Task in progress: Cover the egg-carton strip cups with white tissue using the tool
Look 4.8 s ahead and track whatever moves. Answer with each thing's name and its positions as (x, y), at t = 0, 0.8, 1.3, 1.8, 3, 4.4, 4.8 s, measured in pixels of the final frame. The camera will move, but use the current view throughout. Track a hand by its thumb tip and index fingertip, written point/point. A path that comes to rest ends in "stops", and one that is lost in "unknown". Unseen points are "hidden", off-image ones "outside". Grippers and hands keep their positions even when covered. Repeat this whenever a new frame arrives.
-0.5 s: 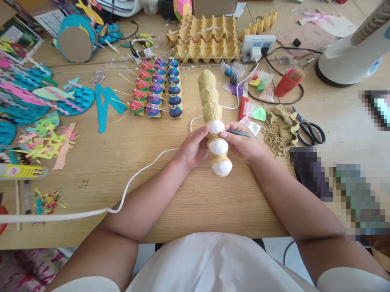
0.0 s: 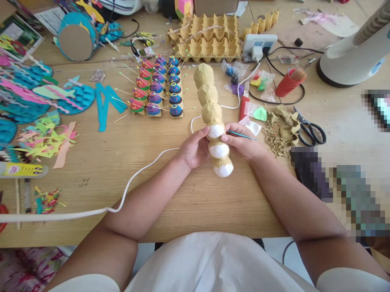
egg-carton strip with three white-covered cups: (214, 122) (214, 121) (214, 122) (214, 121) (222, 117) (218, 116) (218, 115)
left hand: (210, 120)/(215, 130) (212, 129)/(214, 132) (213, 124)/(215, 131) (207, 119)/(219, 127) (212, 119)/(217, 132) (208, 117)/(215, 126) (209, 118)/(216, 126)
right hand: (220, 137)/(223, 134) (217, 144)/(221, 140) (219, 143)/(222, 140) (216, 143)/(221, 138) (223, 127)/(221, 135) (222, 126)/(221, 135) (224, 124)/(220, 132)

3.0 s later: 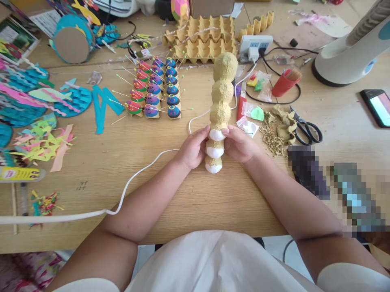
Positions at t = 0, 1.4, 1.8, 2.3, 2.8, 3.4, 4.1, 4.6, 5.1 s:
egg-carton strip with three white-covered cups: (219, 118) (216, 116) (216, 116) (213, 115) (213, 117) (213, 122) (211, 125) stops
thin blue sculpting tool: hidden hidden hidden (239, 137) (238, 136) (236, 134) (240, 137) (235, 128) (234, 129)
left hand: (210, 120)/(215, 132) (206, 118)/(213, 127) (207, 119)/(214, 127) (205, 119)/(212, 125) (204, 118)/(212, 124) (208, 116)/(212, 124) (204, 117)/(212, 125) (200, 113)/(209, 123) (201, 115)/(210, 123)
right hand: (220, 127)/(219, 135) (220, 126)/(219, 135) (222, 124)/(217, 132) (217, 130)/(218, 134) (218, 129)/(220, 133) (216, 130)/(220, 133) (217, 131)/(225, 129) stops

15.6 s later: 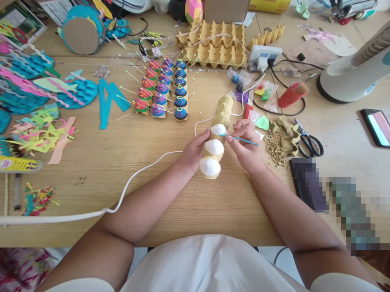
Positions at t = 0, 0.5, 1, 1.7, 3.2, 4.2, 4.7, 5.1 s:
left hand: (213, 124)/(219, 133) (213, 126)/(219, 133) (214, 125)/(219, 132) (213, 125)/(219, 134) (214, 121)/(218, 136) (217, 126)/(216, 132) (219, 126)/(219, 132) (220, 130)/(218, 136)
right hand: (223, 138)/(229, 139) (228, 137)/(231, 139) (226, 137)/(231, 139) (226, 136)/(231, 139) (232, 132)/(238, 137) (225, 137)/(227, 140) (229, 134)/(232, 137) (228, 135)/(231, 139)

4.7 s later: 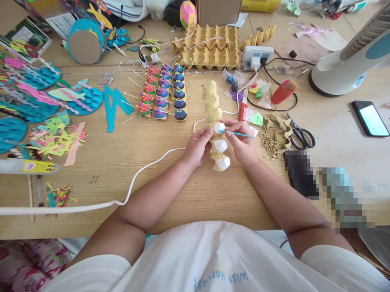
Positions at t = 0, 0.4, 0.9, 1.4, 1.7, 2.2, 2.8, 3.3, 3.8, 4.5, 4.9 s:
left hand: (216, 123)/(216, 129) (217, 127)/(215, 133) (217, 128)/(215, 135) (217, 130)/(218, 137) (218, 130)/(218, 138) (217, 130)/(217, 138) (220, 132)/(217, 140) stops

